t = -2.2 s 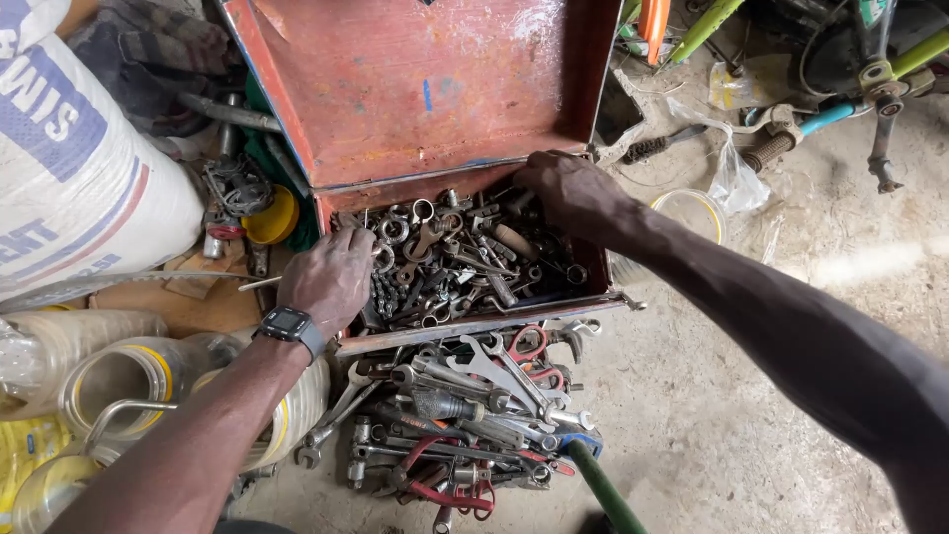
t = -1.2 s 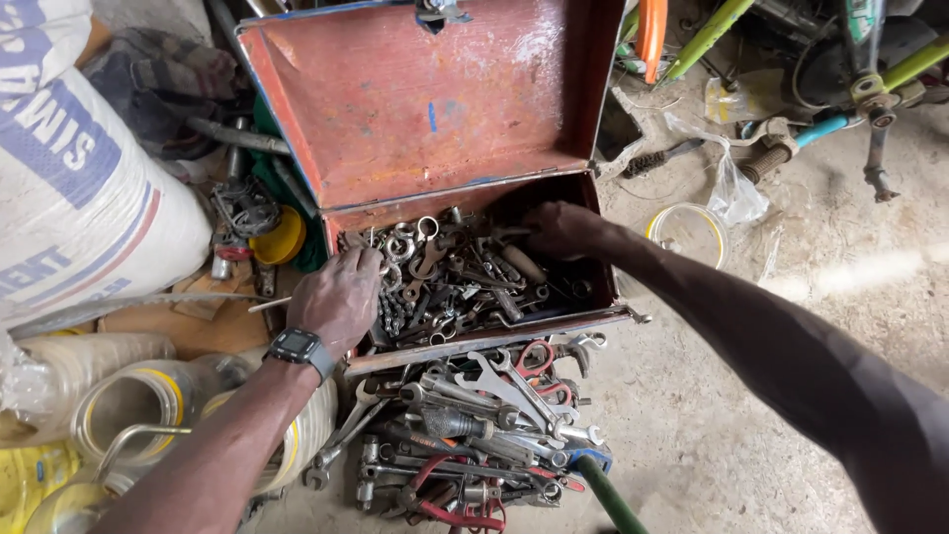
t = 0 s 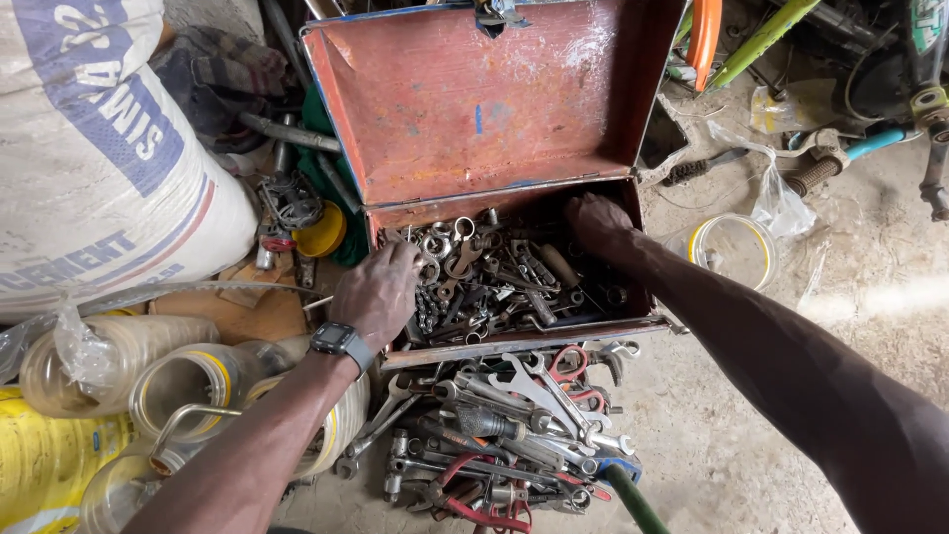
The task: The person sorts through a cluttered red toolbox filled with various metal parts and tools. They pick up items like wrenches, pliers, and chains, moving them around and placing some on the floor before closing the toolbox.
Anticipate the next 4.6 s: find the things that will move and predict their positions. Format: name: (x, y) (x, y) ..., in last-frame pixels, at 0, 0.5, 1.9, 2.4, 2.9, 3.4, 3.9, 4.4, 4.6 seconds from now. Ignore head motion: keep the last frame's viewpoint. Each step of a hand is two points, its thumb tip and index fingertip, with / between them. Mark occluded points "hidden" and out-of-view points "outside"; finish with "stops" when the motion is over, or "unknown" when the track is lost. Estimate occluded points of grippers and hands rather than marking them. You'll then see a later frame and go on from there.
bunch of silver wrenches with thin rod: (414, 252) (399, 244) (489, 296) (483, 299) (489, 249) (426, 262) (437, 252) (442, 245) (441, 242)
small thin silver wrench: hidden hidden (564, 265) (531, 247) (512, 254) hidden hidden hidden hidden
left hand: (414, 271)/(414, 261) (397, 242)/(395, 241) (502, 324)/(490, 318) (514, 296)/(504, 320) (521, 256)/(499, 274) (434, 274)/(412, 274) (443, 265)/(424, 261) (447, 260)/(430, 256) (446, 255)/(427, 251)
right hand: (577, 210)/(585, 216) (571, 215)/(573, 214) (541, 327)/(531, 298) (522, 271)/(517, 272) (505, 287)/(491, 270) (552, 294)/(548, 291) (544, 240)/(537, 237) (506, 270)/(492, 252) (507, 264)/(499, 258)

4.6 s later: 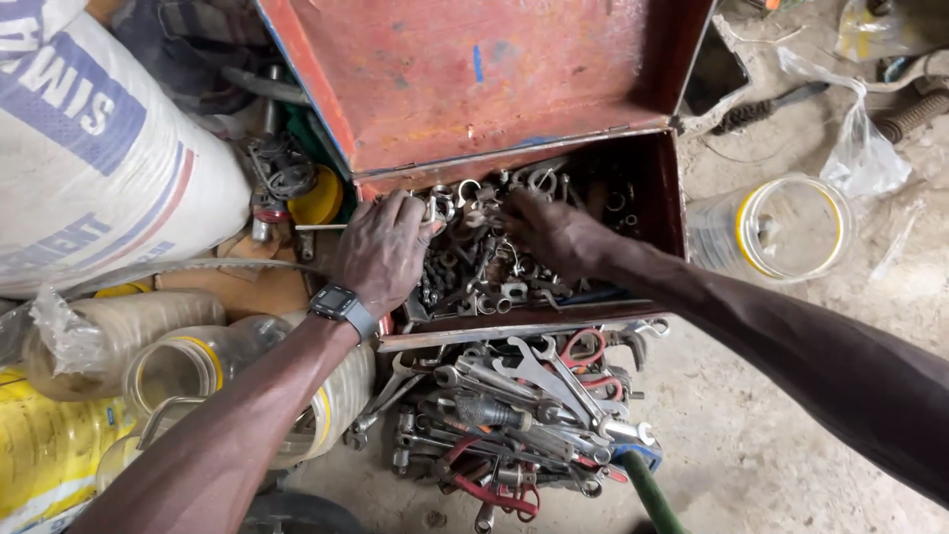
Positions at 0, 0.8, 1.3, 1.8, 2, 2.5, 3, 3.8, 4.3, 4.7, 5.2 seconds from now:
bunch of silver wrenches with thin rod: (433, 209) (426, 213) (413, 210) (404, 195) (404, 198) (407, 214) (373, 217) (373, 206) stops
flat grey slotted multi-wrench: hidden hidden hidden hidden hidden hidden hidden hidden (508, 212) (510, 264) (541, 179)
Y-shaped socket wrench: hidden (539, 292) (491, 468) stops
long silver combination wrench: hidden hidden hidden (457, 271) (506, 233) (544, 326) (495, 353) stops
handful of small silver wrenches: hidden hidden hidden hidden hidden hidden (491, 233) (504, 218) (550, 168) (542, 223) hidden
left hand: (438, 225)/(417, 220) (429, 233)/(417, 224) (412, 222)/(406, 221) (404, 198)/(401, 205) (403, 198)/(398, 201) (407, 207)/(398, 216) (361, 201)/(361, 211) (363, 196)/(359, 199) stops
right hand: (508, 233)/(501, 226) (549, 326)/(527, 296) (523, 269)/(493, 255) (449, 300)/(461, 303) (493, 271)/(505, 271) (541, 391)/(538, 368) (481, 262)/(501, 260) (508, 237)/(530, 227) (552, 200)/(553, 190) (543, 243)/(539, 230) (528, 264)/(514, 231)

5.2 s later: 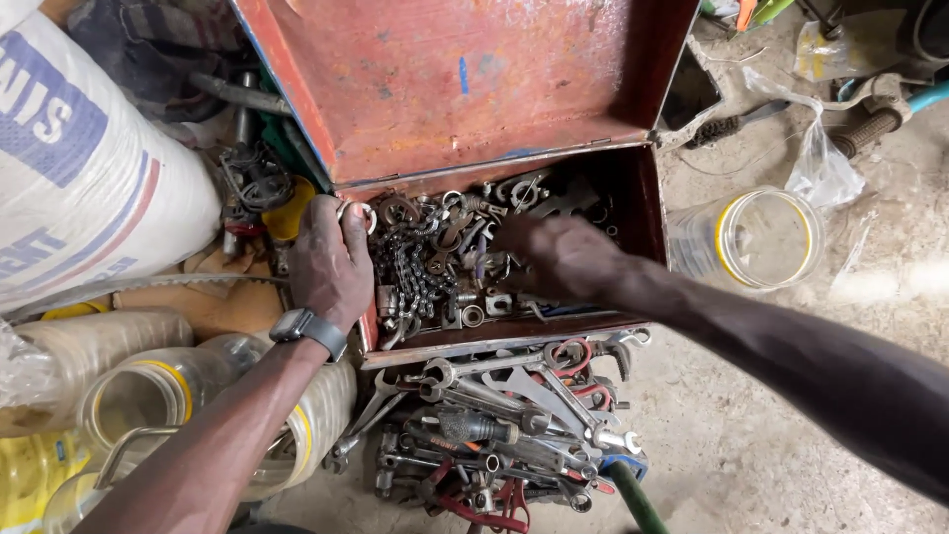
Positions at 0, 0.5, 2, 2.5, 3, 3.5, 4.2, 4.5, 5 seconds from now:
handful of small silver wrenches: hidden hidden hidden hidden hidden hidden (566, 292) (549, 288) (551, 275)
right hand: (518, 271)/(504, 239) (492, 268)/(499, 250) (572, 299)/(541, 241) (565, 215)/(547, 177) (563, 281)/(575, 260) (572, 279)/(564, 259) (590, 303)/(599, 303) (555, 312)/(561, 307) (569, 288)/(561, 290)

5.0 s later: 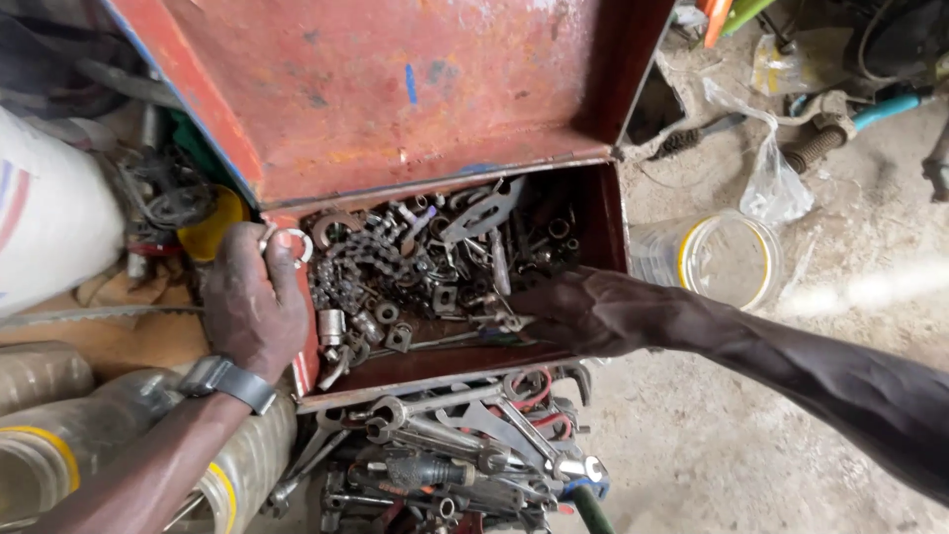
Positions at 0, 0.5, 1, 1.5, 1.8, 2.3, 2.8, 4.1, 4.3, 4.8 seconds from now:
handful of small silver wrenches: (507, 317) (576, 313) outside hidden hidden hidden hidden hidden hidden hidden
right hand: (526, 334)/(518, 333) (606, 322)/(578, 303) (572, 345)/(554, 325) (501, 316)/(499, 324) (521, 319)/(496, 309) (503, 254)/(504, 250) (539, 273)/(537, 280) (563, 211)/(540, 222) (563, 209)/(547, 187) (456, 266)/(425, 238)

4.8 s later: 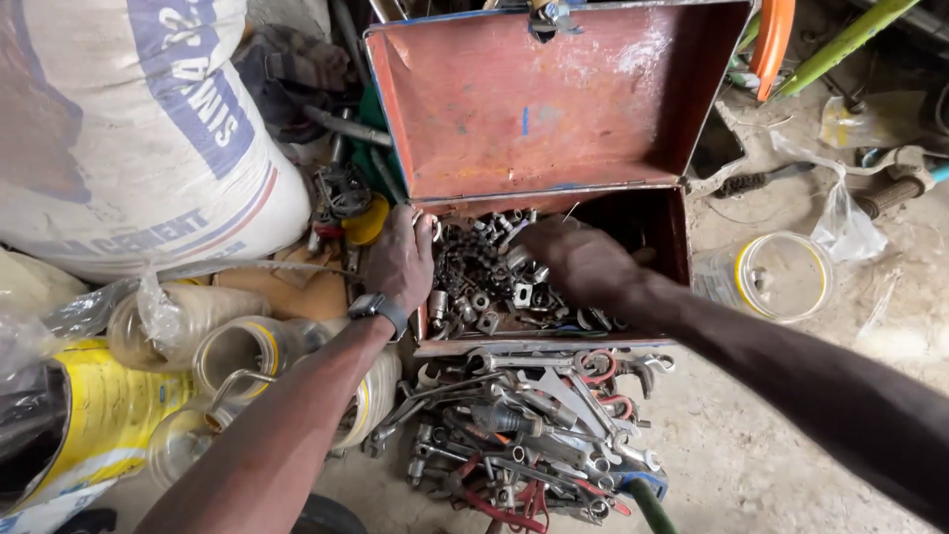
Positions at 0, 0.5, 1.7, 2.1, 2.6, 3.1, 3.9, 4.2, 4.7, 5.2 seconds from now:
bicycle chain: (474, 261) (474, 261) (474, 261) (474, 261) (474, 261) (474, 261) (474, 261) (474, 261) (559, 292) (518, 313)
right hand: (546, 255)/(524, 232) (510, 284)/(482, 279) (436, 307)/(439, 288) (473, 279)/(481, 264) (469, 283)/(471, 268) (469, 300)/(480, 288) (534, 219)/(542, 211) (579, 223)/(596, 226) (580, 265)/(580, 240) (507, 235)/(519, 235)

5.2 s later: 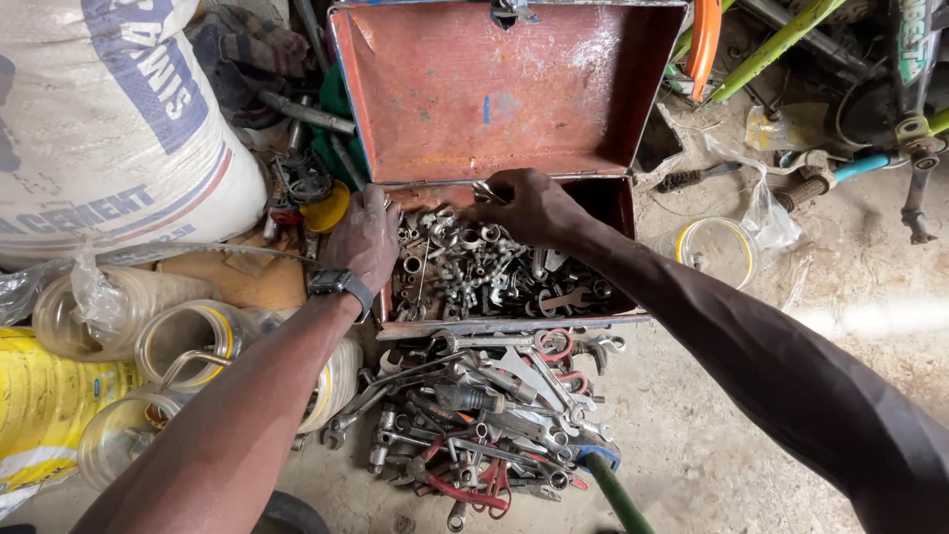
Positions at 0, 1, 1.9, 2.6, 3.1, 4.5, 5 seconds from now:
silver socket extension bar: hidden hidden hidden hidden hidden (528, 258) (518, 207)
right hand: (471, 214)/(482, 215) (558, 271)/(559, 218) (560, 247)/(567, 236) (483, 273)/(475, 250) (527, 219)/(519, 202) (536, 260)/(517, 248) (522, 192)/(529, 220)

